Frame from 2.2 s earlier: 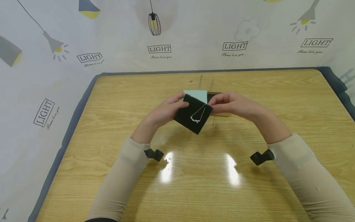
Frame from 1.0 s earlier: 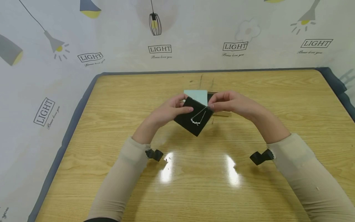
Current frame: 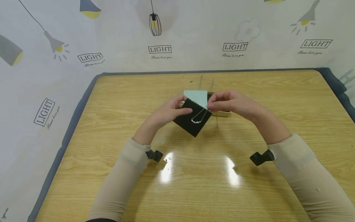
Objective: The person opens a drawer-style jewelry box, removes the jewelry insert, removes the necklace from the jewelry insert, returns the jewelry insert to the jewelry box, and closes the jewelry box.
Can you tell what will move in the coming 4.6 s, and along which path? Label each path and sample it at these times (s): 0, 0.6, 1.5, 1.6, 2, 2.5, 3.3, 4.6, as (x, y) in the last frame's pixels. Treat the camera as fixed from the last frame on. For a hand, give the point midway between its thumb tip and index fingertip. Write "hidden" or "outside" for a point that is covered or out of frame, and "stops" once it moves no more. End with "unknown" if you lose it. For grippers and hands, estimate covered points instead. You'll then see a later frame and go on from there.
silver necklace: (200, 117) (201, 116) (204, 114) (205, 113) (213, 105) (222, 97) (243, 88) (251, 104)
right hand: (208, 108) (208, 107) (209, 104) (210, 103) (215, 97) (224, 88) (240, 79) (250, 96)

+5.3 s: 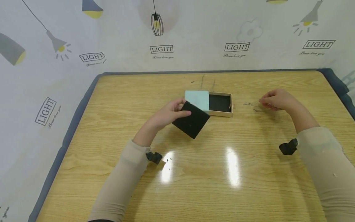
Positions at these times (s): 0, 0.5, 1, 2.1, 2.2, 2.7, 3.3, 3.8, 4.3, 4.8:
black square jewelry insert: (191, 120) (191, 120) (193, 120) (198, 121) (198, 122) (200, 122) (206, 113) (214, 98) (223, 93) (223, 99)
silver necklace: (254, 106) (254, 107) (262, 109) stops
left hand: (188, 111) (189, 111) (191, 110) (197, 111) (198, 112) (200, 112) (196, 109) (190, 102) (193, 103) (196, 107)
right hand: (256, 101) (258, 102) (255, 98) (212, 107) (209, 108) (203, 110) (210, 101) (220, 88) (229, 85) (228, 91)

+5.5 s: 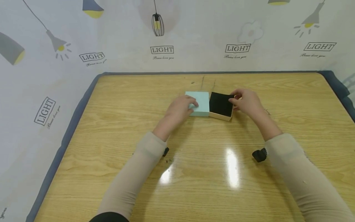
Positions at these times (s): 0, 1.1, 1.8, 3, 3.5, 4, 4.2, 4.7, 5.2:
black square jewelry insert: (222, 104) (219, 104) (219, 104) (219, 104) (216, 104) (214, 104) (213, 104) (213, 104) hidden
tan jewelry box drawer: (221, 107) (220, 107) (220, 106) (219, 105) (217, 105) (215, 105) (214, 105) (213, 105) hidden
right hand: (227, 98) (216, 105) (227, 97) (225, 98) (222, 97) (217, 97) stops

